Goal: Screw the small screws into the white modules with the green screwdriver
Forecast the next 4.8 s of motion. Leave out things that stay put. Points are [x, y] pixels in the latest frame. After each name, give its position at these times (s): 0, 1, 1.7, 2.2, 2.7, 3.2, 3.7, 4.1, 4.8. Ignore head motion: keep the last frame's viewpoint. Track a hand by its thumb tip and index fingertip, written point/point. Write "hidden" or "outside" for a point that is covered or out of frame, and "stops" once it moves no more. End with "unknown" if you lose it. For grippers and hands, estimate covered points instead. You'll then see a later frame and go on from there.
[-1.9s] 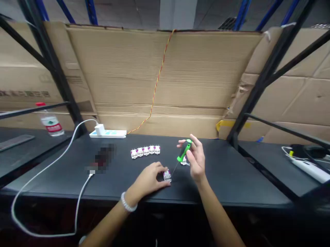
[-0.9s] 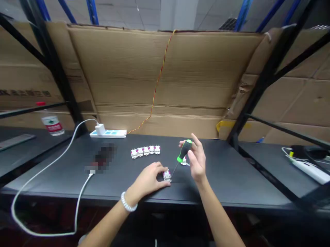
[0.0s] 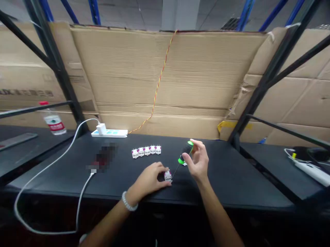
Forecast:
green and black screwdriver: [185, 154] [187, 155] [186, 154] [190, 153] [194, 153] [198, 152] [200, 152] [200, 152] [206, 151]
left hand: [171, 185]/[170, 172] [171, 185]/[170, 172] [172, 185]/[170, 172] [171, 185]/[170, 172] [171, 180]/[172, 183] [170, 176]/[169, 179] [170, 176]/[168, 178] [170, 173]/[166, 175] [177, 172]/[177, 174]
right hand: [184, 152]/[190, 141] [186, 151]/[190, 139] [190, 151]/[192, 142] [191, 150]/[194, 140] [196, 149]/[198, 140] [201, 148]/[204, 139] [202, 148]/[205, 139] [202, 148]/[205, 139] [210, 146]/[214, 139]

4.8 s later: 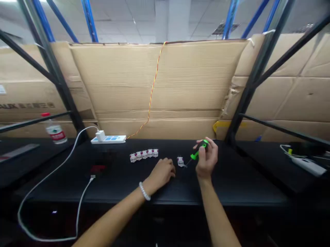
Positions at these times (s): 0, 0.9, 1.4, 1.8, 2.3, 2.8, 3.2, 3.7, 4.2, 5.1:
green and black screwdriver: [199, 151] [180, 153] [177, 155] [177, 155] [177, 156] [176, 156] [177, 156] [177, 156] [172, 156] [170, 156]
left hand: [175, 173]/[174, 176] [162, 181]/[168, 172] stops
right hand: [202, 146]/[205, 139] [182, 149]/[186, 140] [178, 152]/[182, 143] [177, 153]/[182, 143] [176, 154]/[182, 143] [174, 155]/[181, 144] [174, 155]/[182, 144] [174, 155]/[182, 144] [171, 154]/[174, 145] [173, 154]/[170, 144]

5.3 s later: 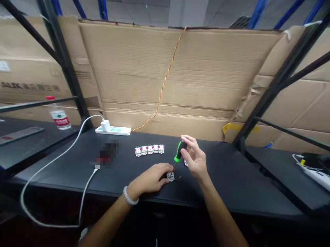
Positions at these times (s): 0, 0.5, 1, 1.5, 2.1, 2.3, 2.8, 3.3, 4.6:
left hand: [169, 182]/[176, 172] [169, 182]/[176, 171] [169, 182]/[176, 172] [170, 182]/[176, 172] [170, 182]/[176, 172] [170, 182]/[176, 172] [169, 181]/[176, 171] [168, 177]/[176, 171] [168, 176]/[176, 171]
right hand: [182, 149]/[181, 139] [187, 150]/[189, 141] [183, 153]/[185, 140] [181, 153]/[186, 140] [188, 150]/[188, 135] [185, 152]/[187, 138] [185, 151]/[189, 140] [188, 150]/[191, 139] [189, 152]/[192, 137]

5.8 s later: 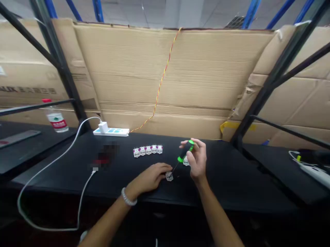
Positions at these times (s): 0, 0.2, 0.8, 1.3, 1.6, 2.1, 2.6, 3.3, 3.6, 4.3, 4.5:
green and black screwdriver: [184, 153] [184, 153] [185, 154] [183, 152] [183, 154] [184, 153] [184, 153] [185, 153] [187, 151] [196, 151] [196, 150]
left hand: [166, 175]/[175, 171] [166, 176]/[174, 171] [166, 176]/[175, 171] [165, 176]/[174, 171] [165, 176]/[174, 171] [165, 176]/[174, 171] [165, 176]/[174, 171] [163, 181]/[173, 172] [166, 182]/[171, 177] [170, 181]/[176, 178] [172, 181]/[180, 178]
right hand: [186, 151]/[191, 141] [181, 151]/[190, 141] [183, 150]/[188, 138] [182, 151]/[188, 140] [182, 153]/[187, 140] [183, 153]/[187, 140] [183, 151]/[187, 138] [187, 149]/[190, 137] [188, 148]/[192, 136] [193, 146]/[200, 139] [193, 146]/[199, 139]

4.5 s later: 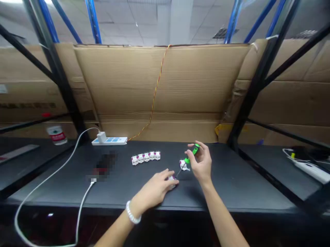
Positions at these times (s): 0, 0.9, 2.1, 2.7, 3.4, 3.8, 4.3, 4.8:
green and black screwdriver: [191, 154] [195, 155] [203, 156] stops
white module with magenta top: [172, 180] hidden [170, 175] [169, 175] [166, 172] stops
right hand: [188, 150]/[194, 143] [192, 151]/[198, 144] [201, 150]/[208, 145] stops

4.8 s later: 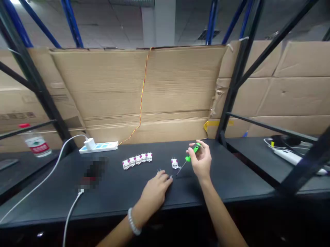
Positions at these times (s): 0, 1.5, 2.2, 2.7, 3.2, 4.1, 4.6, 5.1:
green and black screwdriver: [192, 153] [193, 154] [192, 154] [190, 154] [181, 159] [169, 163] [171, 163] [173, 162]
white module with magenta top: [160, 172] hidden [166, 165] stops
white module with magenta top: [150, 157] [150, 157] [150, 158] [156, 177] [161, 186] stops
left hand: [163, 185]/[173, 180] [166, 168]/[173, 170] [150, 161]/[152, 150] [160, 185]/[160, 171] [164, 196]/[164, 180] stops
right hand: [190, 148]/[196, 143] [189, 149]/[196, 142] [189, 149]/[196, 142] [188, 149]/[193, 142] [181, 154]/[184, 146] [169, 164]/[171, 150] [172, 162]/[173, 151] [177, 160]/[176, 146]

